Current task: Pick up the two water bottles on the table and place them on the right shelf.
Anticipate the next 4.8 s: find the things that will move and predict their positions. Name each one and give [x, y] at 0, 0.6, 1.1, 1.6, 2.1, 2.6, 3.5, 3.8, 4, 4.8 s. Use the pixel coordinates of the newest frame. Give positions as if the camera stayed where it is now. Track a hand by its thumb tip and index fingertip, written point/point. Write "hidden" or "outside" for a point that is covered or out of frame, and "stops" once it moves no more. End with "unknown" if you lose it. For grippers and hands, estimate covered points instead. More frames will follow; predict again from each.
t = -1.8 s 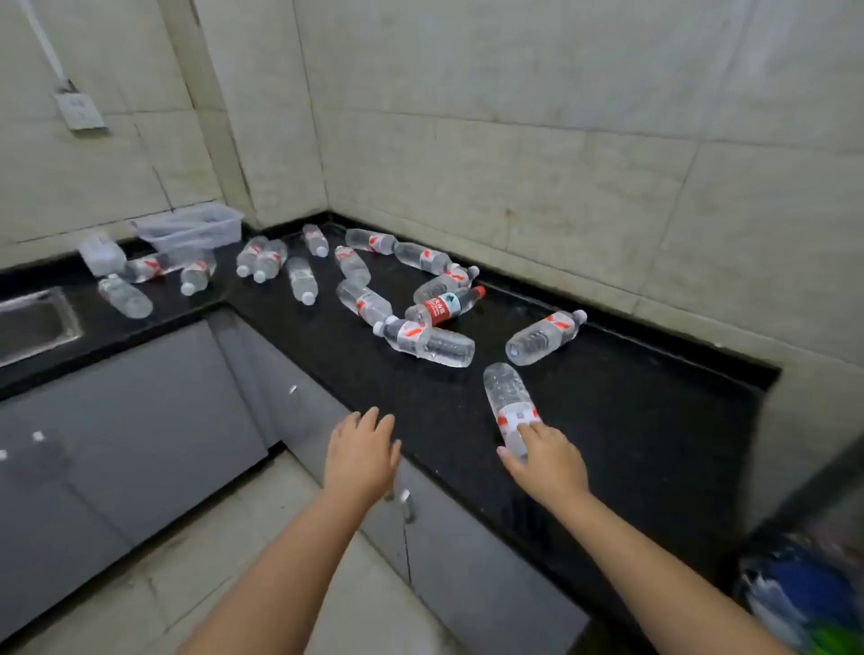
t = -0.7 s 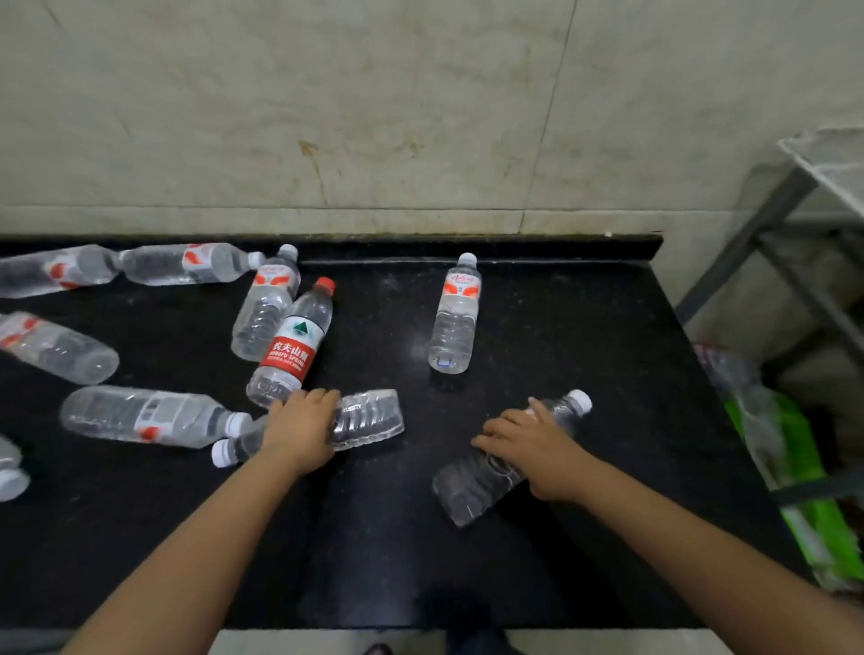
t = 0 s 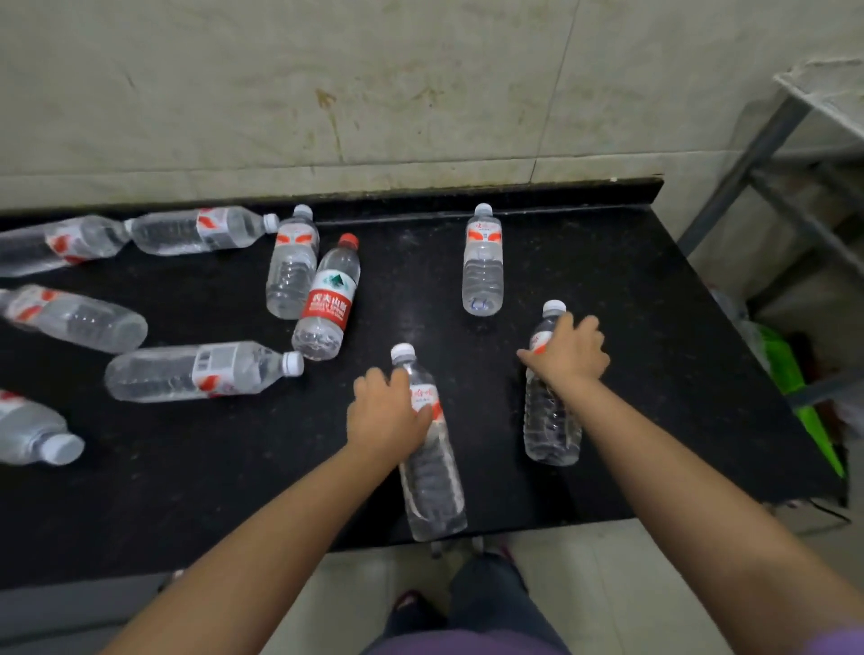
clear water bottle with white cap: [552, 388] [564, 455] [840, 349] outside outside outside outside outside outside outside
clear water bottle with white cap: [425, 443] [434, 446] [692, 299] outside outside outside outside outside outside outside
left hand: [426, 401]/[400, 369] [462, 407]/[441, 360] [720, 302]/[703, 226] outside outside outside outside outside outside outside
right hand: [520, 352]/[563, 319] [531, 415]/[557, 385] [810, 316]/outside outside outside outside outside outside outside outside

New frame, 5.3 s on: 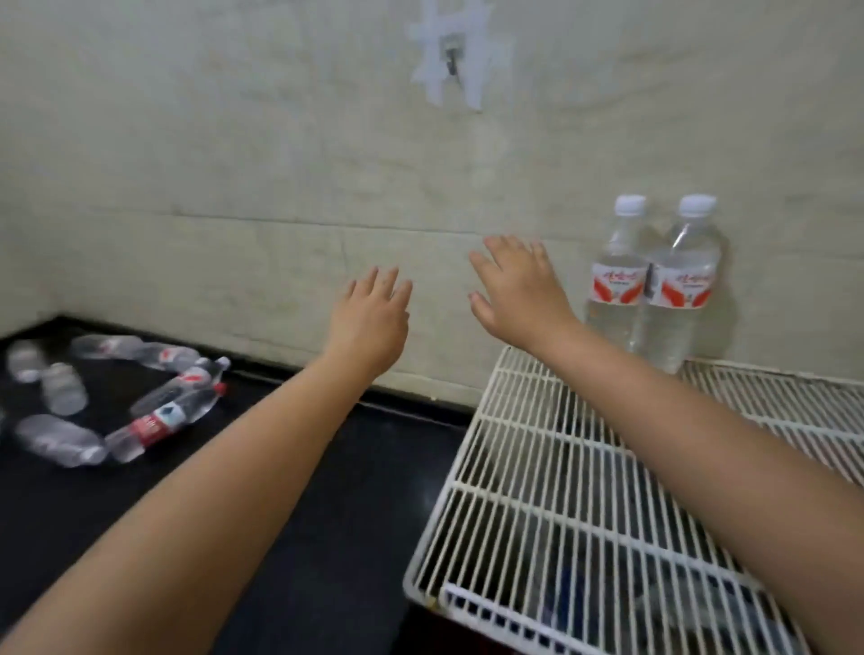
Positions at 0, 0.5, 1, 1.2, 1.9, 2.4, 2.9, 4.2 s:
water bottle with red cap and red label: [162, 423] [162, 423] [162, 423] [162, 423] [162, 430] [126, 469] [137, 471] [175, 466]
clear water bottle with white cap: [291, 430] [291, 430] [291, 430] [291, 430] [289, 462] [202, 539] [214, 542] outside
left hand: [403, 304]/[402, 267] [33, 515]/[47, 492] [12, 519]/[31, 480] [63, 492]/[75, 467] [145, 434]/[159, 410] [104, 465]/[128, 444] [143, 458]/[155, 418] [146, 521]/[111, 375]
right hand: [483, 315]/[487, 283] [134, 446]/[167, 424] [139, 493]/[170, 477] [186, 456]/[215, 446] [223, 439]/[261, 419] [129, 504]/[180, 480] [135, 504]/[189, 473] [47, 622]/[69, 546]

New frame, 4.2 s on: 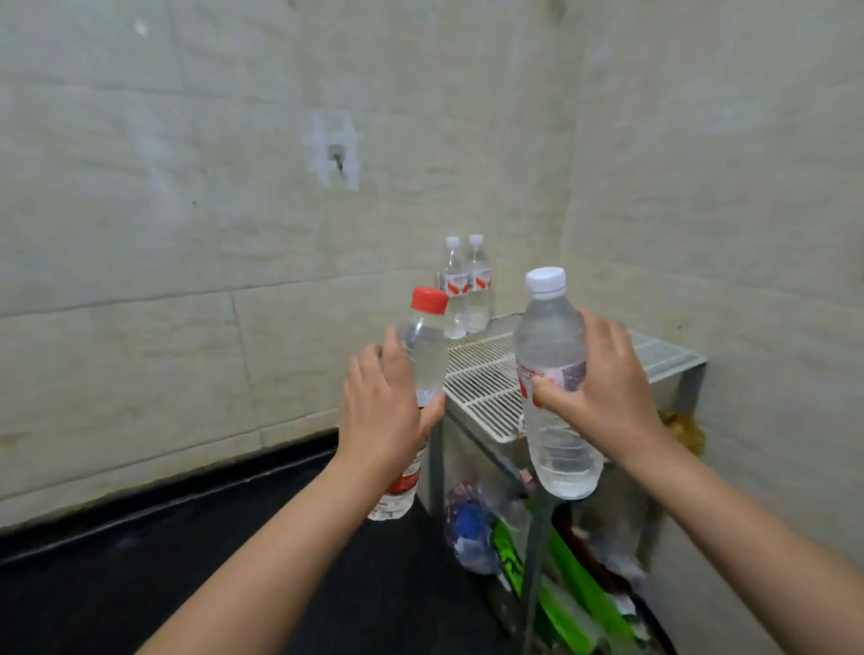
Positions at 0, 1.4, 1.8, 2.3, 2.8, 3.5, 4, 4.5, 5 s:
water bottle with red cap and red label: [412, 402] [504, 288] [511, 285] [512, 287] [513, 274] stops
clear water bottle with white cap: [558, 386] [544, 281] [551, 280] [550, 281] [541, 268] [533, 273] [539, 276] [527, 268] [528, 269]
left hand: [434, 424]/[390, 343] [517, 277]/[484, 254] [506, 244]/[491, 227] [517, 241]/[507, 238] [517, 232]/[507, 233] [505, 234]/[498, 237] stops
right hand: [531, 377]/[559, 313] [539, 277]/[541, 252] [544, 240]/[550, 230] [543, 239]/[544, 235] [536, 232]/[535, 227] [531, 232]/[524, 230] [532, 234]/[533, 232] [523, 237]/[513, 231] [520, 237]/[520, 223]

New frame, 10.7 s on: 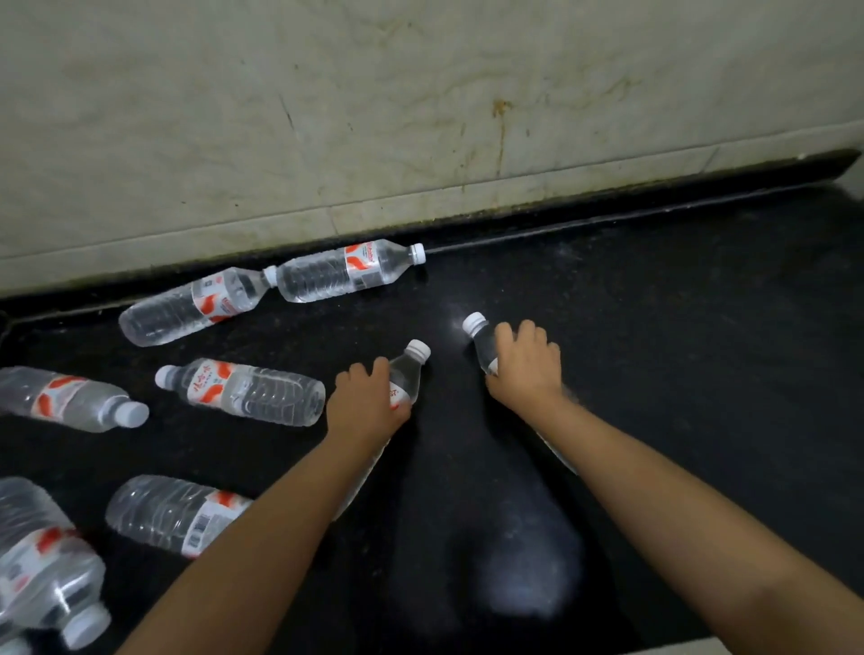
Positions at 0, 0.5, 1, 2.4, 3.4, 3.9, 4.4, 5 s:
clear water bottle with white cap: [378, 421] [528, 419] outside outside outside outside outside outside
clear water bottle with white cap: [524, 392] [704, 460] outside outside outside outside outside outside
left hand: [408, 393]/[379, 358] [561, 415]/[523, 363] outside outside outside outside outside outside
right hand: [498, 370]/[508, 337] [686, 459]/[770, 439] outside unknown

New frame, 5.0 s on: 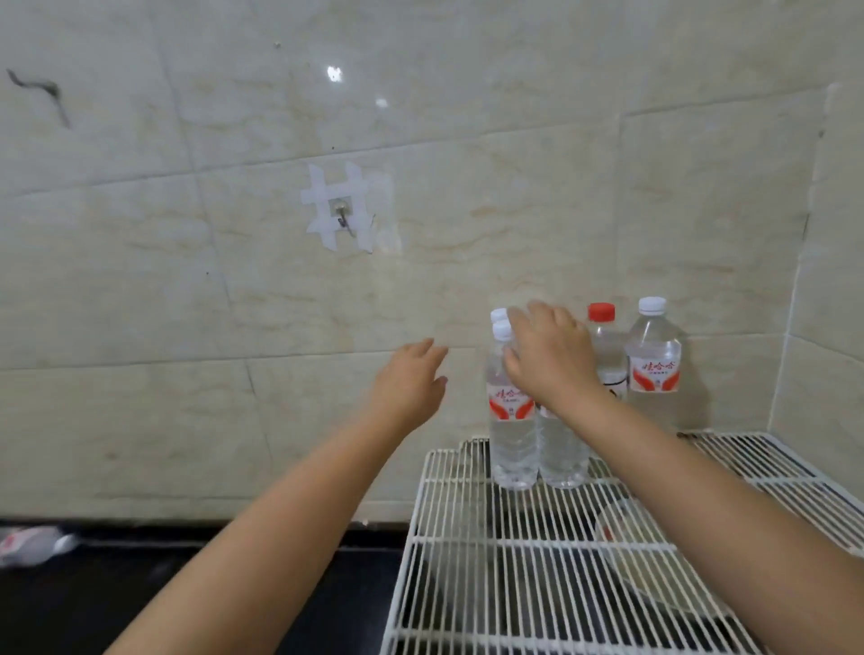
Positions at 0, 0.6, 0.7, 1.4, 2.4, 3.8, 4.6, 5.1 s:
left hand: [444, 371]/[442, 334] outside outside outside outside outside outside outside
right hand: [520, 348]/[516, 319] outside outside outside outside outside outside outside

